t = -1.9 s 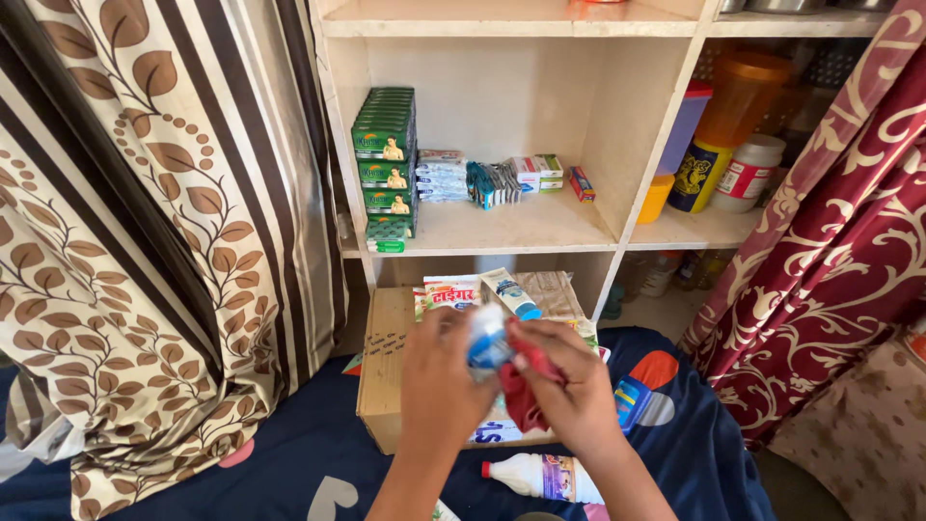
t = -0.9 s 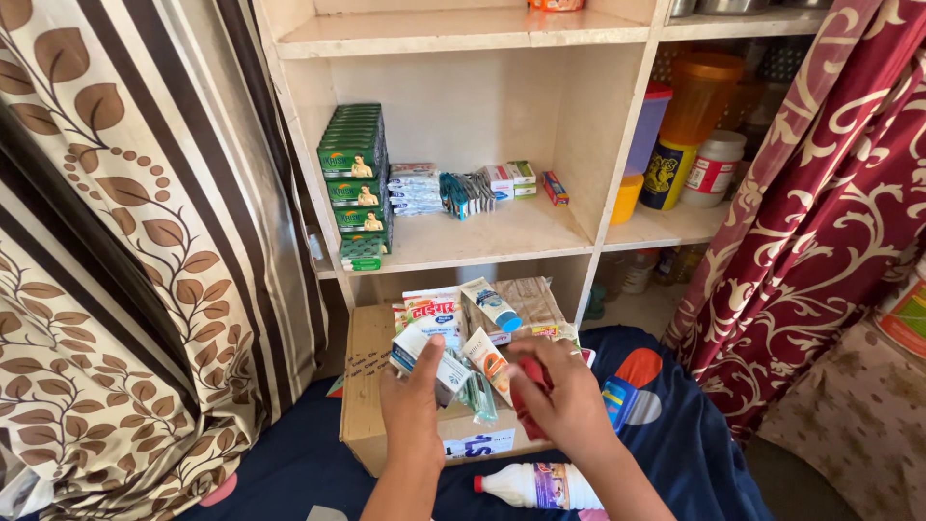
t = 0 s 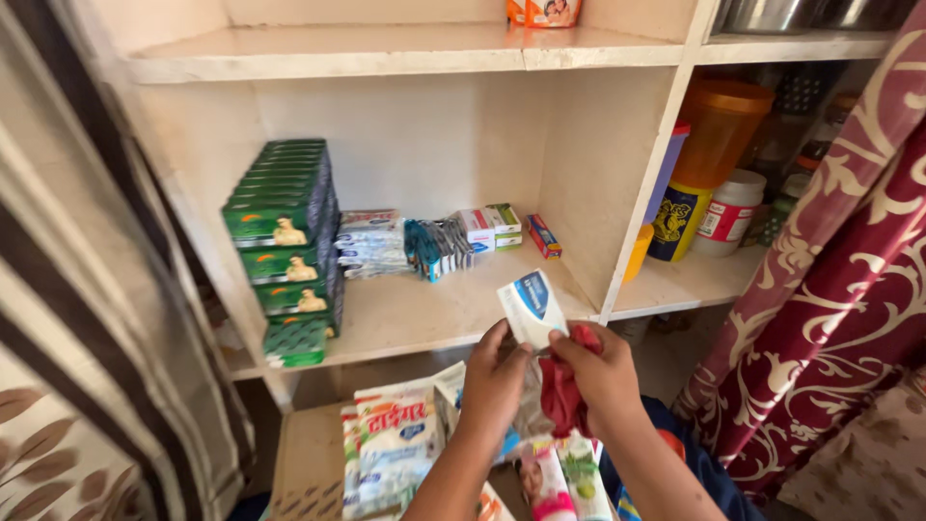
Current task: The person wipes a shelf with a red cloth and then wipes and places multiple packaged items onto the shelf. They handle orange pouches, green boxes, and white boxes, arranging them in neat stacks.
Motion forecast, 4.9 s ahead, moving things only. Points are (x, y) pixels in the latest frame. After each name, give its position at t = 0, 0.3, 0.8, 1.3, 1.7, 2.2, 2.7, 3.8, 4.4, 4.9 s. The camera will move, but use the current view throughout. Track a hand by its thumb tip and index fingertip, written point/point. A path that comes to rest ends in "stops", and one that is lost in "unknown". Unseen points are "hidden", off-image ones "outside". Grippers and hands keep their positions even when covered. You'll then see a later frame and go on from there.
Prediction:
red cloth: (564, 384) (544, 297) (533, 236) (519, 231) (506, 217) (527, 231) (532, 242) (572, 494) outside outside
white and blue soap box: (532, 308) (532, 250) (525, 200) (502, 206) (499, 205) (524, 213) stops
left hand: (525, 346)/(519, 321) (512, 278)/(511, 263) (524, 276)/(498, 243) (528, 279)/(502, 241) (528, 281)/(499, 242) (529, 284)/(500, 245) (527, 282)/(502, 242) outside outside/(412, 468) outside/(446, 490)
right hand: (556, 336)/(557, 336) (549, 258)/(552, 263) (535, 204)/(536, 207) (498, 225)/(518, 198) (487, 219)/(507, 208) (531, 233)/(531, 203) (529, 229)/(529, 209) (578, 470)/(583, 464) outside outside/(479, 512)

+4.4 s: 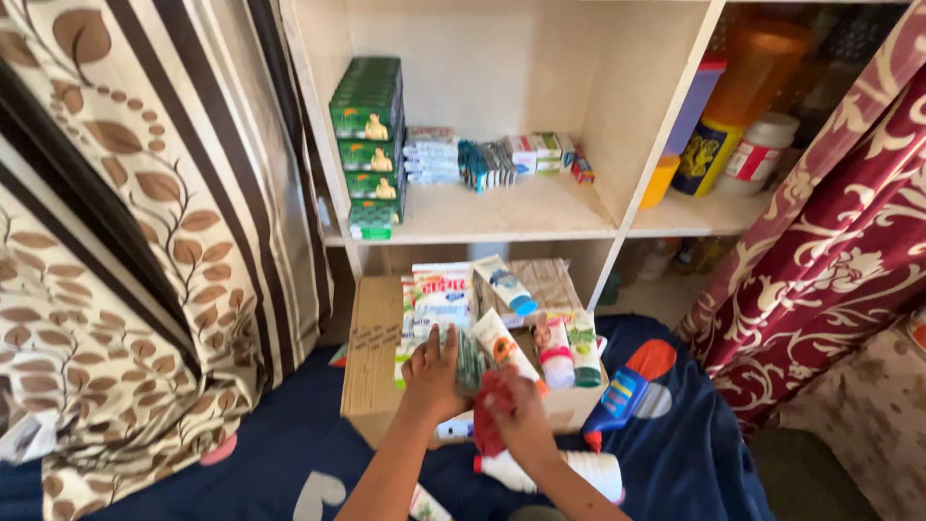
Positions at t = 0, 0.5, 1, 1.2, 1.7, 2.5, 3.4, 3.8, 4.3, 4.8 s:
red cloth: (493, 407) (490, 385) (496, 384) (511, 390) (541, 387) (482, 398) (482, 357) (478, 357) (524, 371) (495, 381)
green patterned packet: (467, 362) (473, 373) (479, 380) (484, 374) (483, 370) (480, 328) (457, 372) (450, 390) (445, 395) (381, 360)
left hand: (470, 402)/(449, 325) (461, 418)/(472, 353) (472, 419)/(491, 335) (487, 406)/(487, 342) (476, 398)/(482, 334) (477, 342)/(487, 306) (454, 351)/(482, 350) (415, 362)/(462, 360) (415, 362)/(435, 382) (374, 365)/(371, 349)
right hand: (488, 396)/(496, 368) (478, 402)/(496, 361) (484, 403)/(503, 362) (499, 395)/(513, 367) (526, 384)/(547, 363) (487, 384)/(490, 361) (481, 346)/(486, 329) (473, 362)/(474, 341) (528, 349)/(539, 332) (499, 351)/(498, 345)

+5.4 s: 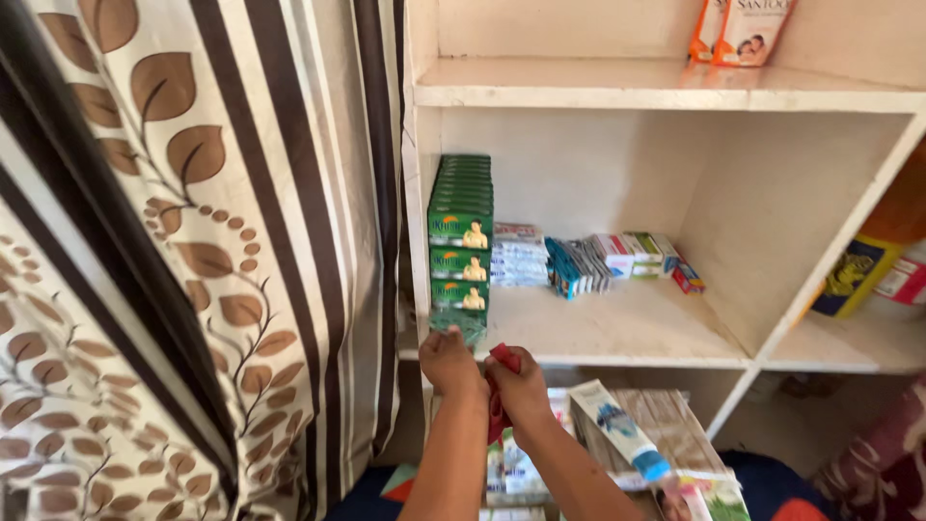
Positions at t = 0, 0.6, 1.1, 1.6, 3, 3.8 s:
red cloth: (499, 388) (509, 351) (498, 370) (498, 357) (638, 466) outside
green patterned packet: hidden (497, 309) (498, 316) (473, 309) (459, 309) (459, 309)
left hand: (454, 330)/(446, 330) (469, 329)/(462, 337) (452, 334)/(452, 343) (452, 334)/(453, 345) outside/(576, 478) outside/(595, 504)
right hand: (487, 359)/(489, 358) (492, 319)/(507, 298) (508, 328)/(501, 316) (488, 322)/(497, 306) (645, 454)/(649, 435) outside

